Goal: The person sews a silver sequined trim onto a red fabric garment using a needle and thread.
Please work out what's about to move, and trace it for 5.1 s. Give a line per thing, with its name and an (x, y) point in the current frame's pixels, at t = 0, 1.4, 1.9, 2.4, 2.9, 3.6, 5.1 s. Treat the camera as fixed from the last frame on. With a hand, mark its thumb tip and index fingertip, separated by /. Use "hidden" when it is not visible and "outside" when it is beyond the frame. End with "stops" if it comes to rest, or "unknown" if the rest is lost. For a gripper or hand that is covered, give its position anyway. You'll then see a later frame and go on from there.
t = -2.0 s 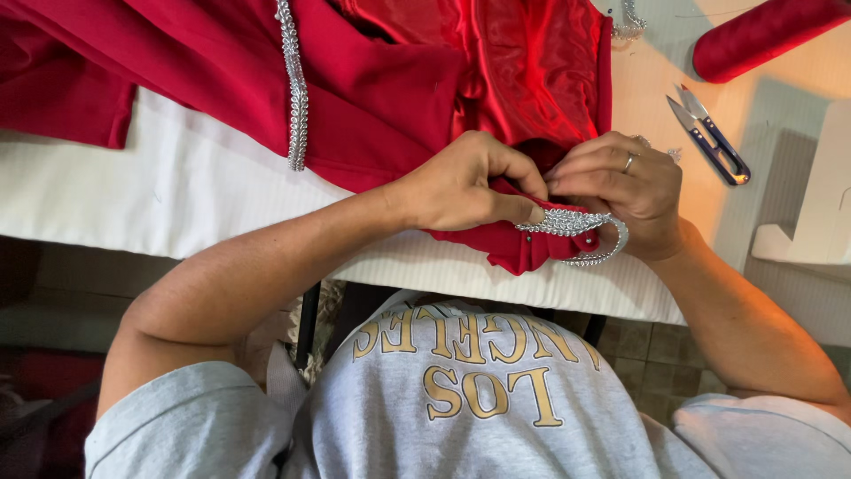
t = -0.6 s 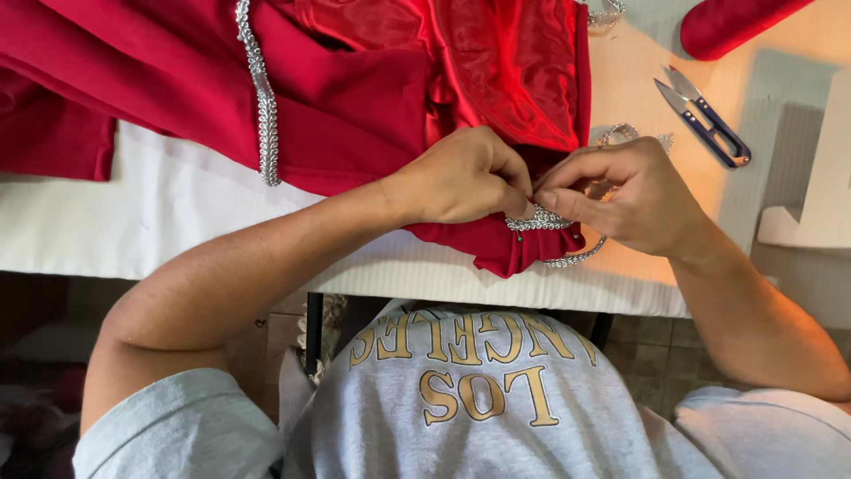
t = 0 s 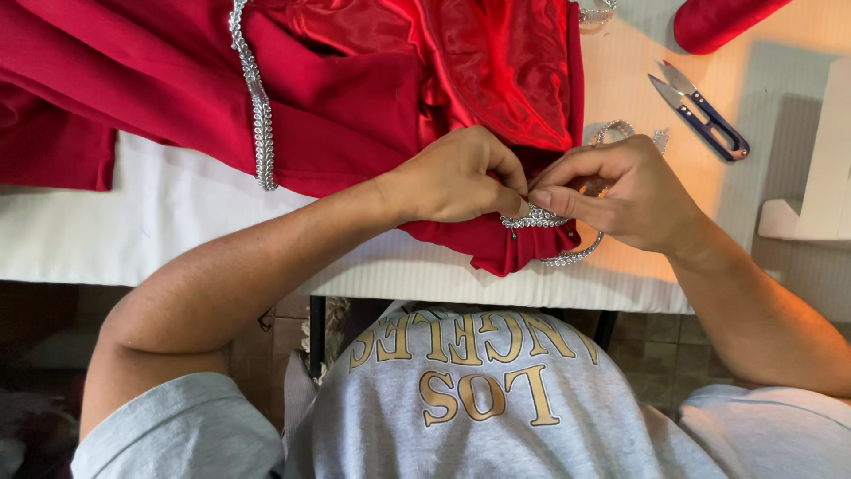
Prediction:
red satin-lined garment: (359, 104) (360, 98) (359, 97) (359, 93) (353, 85) (339, 89) (336, 94)
silver sequined trim: (540, 217) (547, 210) (546, 207) (543, 201) (536, 185) (498, 192) (477, 184)
left hand: (521, 210)/(520, 214) (525, 202)/(533, 196) (528, 199)/(532, 195) (526, 190)/(530, 188) (510, 185)/(507, 184) (497, 177)/(507, 170) (481, 164)/(489, 162)
right hand: (537, 201)/(533, 198) (535, 190)/(533, 192) (533, 186)/(535, 188) (534, 185)/(545, 171) (552, 173)/(557, 128) (506, 165)/(504, 161) (472, 170)/(479, 171)

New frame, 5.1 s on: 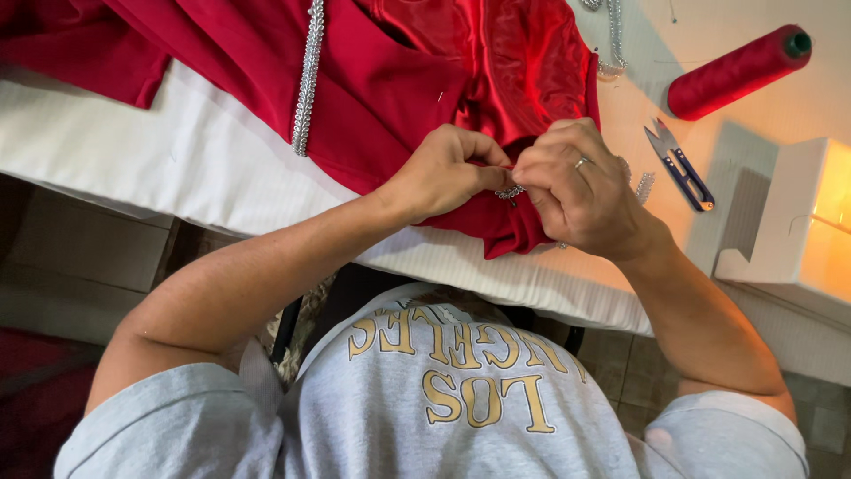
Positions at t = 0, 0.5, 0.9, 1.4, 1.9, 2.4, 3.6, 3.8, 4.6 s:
silver sequined trim: (511, 192) (510, 192) (547, 167) (553, 150) (555, 153) (563, 176) (568, 191) stops
left hand: (512, 178)/(518, 178) (516, 179)/(521, 176) (524, 173)/(517, 176) (523, 160)/(518, 153) (527, 158)/(522, 158) (529, 191)/(533, 172) (534, 200)/(529, 187) stops
right hand: (518, 173)/(519, 177) (512, 173)/(516, 176) (607, 231)/(604, 226) (653, 371)/(673, 361) (747, 472)/(688, 472) (542, 230)/(548, 218) (556, 225)/(551, 224) (557, 221)/(550, 222) (551, 247)/(538, 243)

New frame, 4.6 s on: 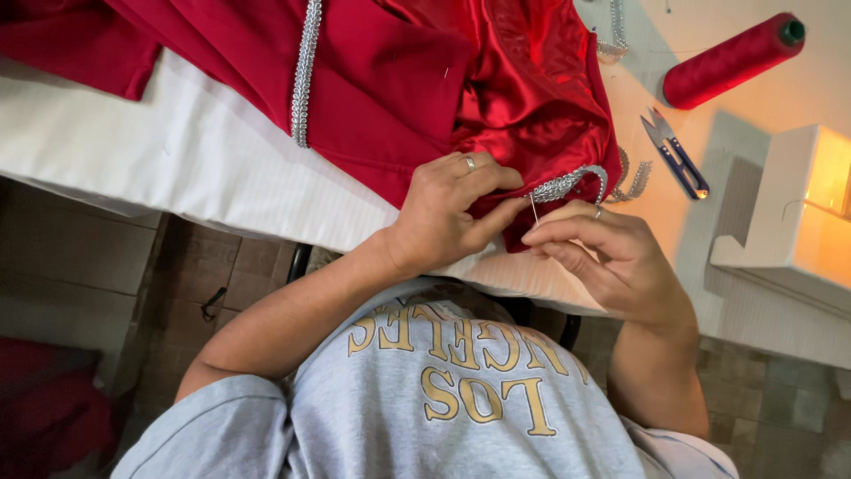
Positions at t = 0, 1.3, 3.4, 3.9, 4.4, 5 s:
red satin-lined garment: (406, 80) (402, 86) (406, 88) (406, 89) (413, 89) (414, 99)
silver sequined trim: (561, 186) (555, 204) (559, 199) (559, 201) (566, 206) (553, 210)
left hand: (524, 196)/(525, 183) (521, 204)/(515, 190) (526, 204)/(540, 185) (525, 205)/(539, 190) (527, 213)/(535, 194) (520, 218)/(525, 199)
right hand: (544, 245)/(531, 241) (529, 244)/(573, 175) unknown

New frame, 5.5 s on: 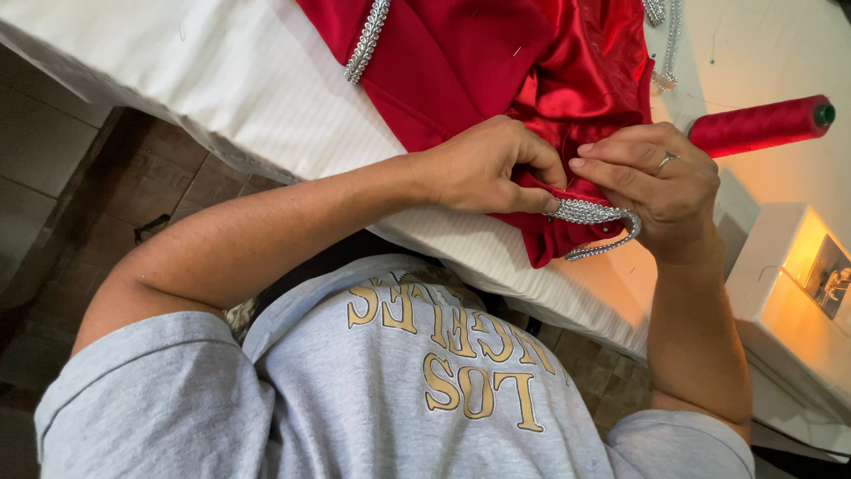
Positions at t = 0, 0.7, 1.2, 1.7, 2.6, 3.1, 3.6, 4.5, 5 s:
red satin-lined garment: (475, 64) (475, 65) (476, 61) (474, 62) outside (522, 2) (504, 31) (521, 25) (545, 38)
silver sequined trim: (589, 213) (591, 209) (594, 203) (597, 197) (703, 50) (758, 70) (715, 115) (688, 138) (689, 159)
left hand: (556, 208)/(563, 202) (559, 201)/(564, 201) (564, 195)/(565, 195) (566, 190)/(567, 189) (667, 58)/(660, 66) (706, 91)/(692, 101) (637, 140)/(636, 141) (652, 144)/(649, 146) (651, 173)/(648, 160)
right hand: (585, 169)/(574, 161) (583, 172)/(578, 169) (623, 226)/(576, 178) (620, 193)/(601, 160) (576, 187)/(667, 162) (737, 120)/(770, 112) (665, 129)/(668, 133) (784, 457)/(741, 430) (684, 200)/(688, 198)

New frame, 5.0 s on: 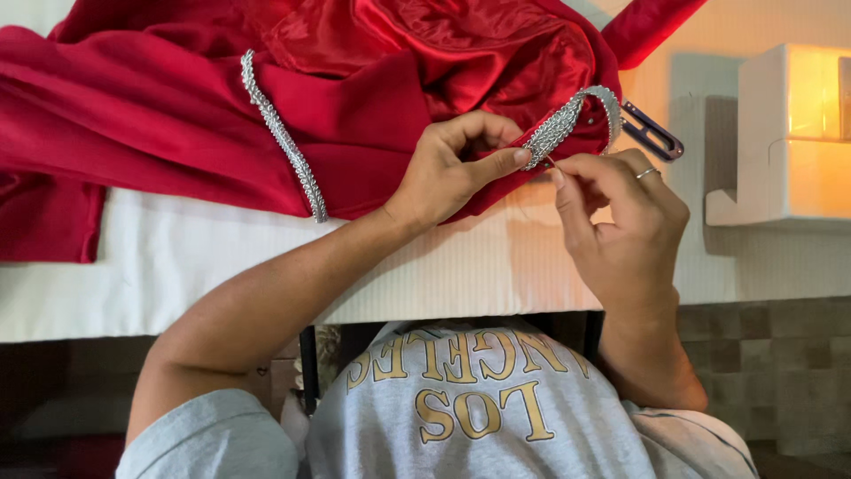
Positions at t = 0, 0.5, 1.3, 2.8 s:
sewing needle with thread: (551, 161) (543, 161) (544, 166) (540, 180)
right hand: (564, 169)/(566, 165) (562, 173)/(561, 178) (563, 175)/(559, 184) (544, 191)/(555, 167)

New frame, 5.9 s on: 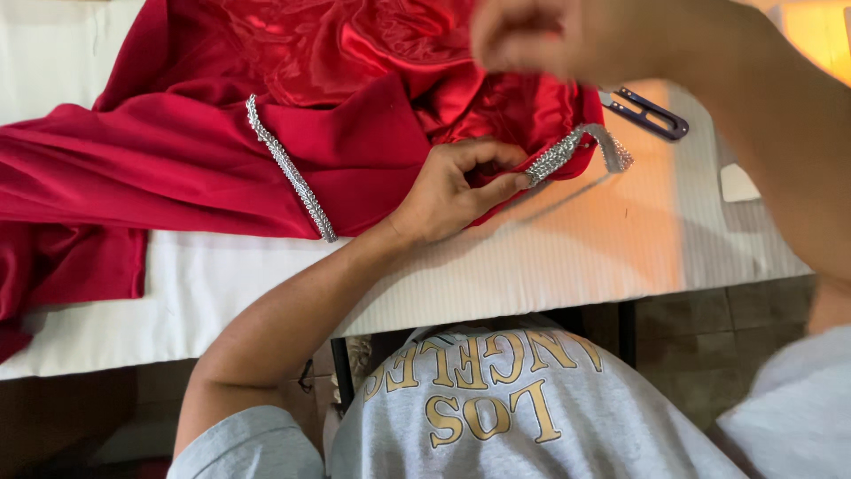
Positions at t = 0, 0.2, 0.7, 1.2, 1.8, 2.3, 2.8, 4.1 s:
left hand: (526, 180)/(530, 169) (528, 179)/(521, 171) (524, 173)/(526, 162) (521, 167)/(528, 161) (519, 163)/(526, 162) (519, 161)/(526, 163) (520, 166)/(525, 161) (518, 157)/(526, 157)
right hand: (491, 59)/(487, 75) (534, 102)/(519, 116) (539, 110)/(527, 128) (539, 113)/(530, 130) (536, 139)/(523, 142) (534, 132)/(516, 134) (540, 123)/(524, 120) (536, 130)/(521, 131)

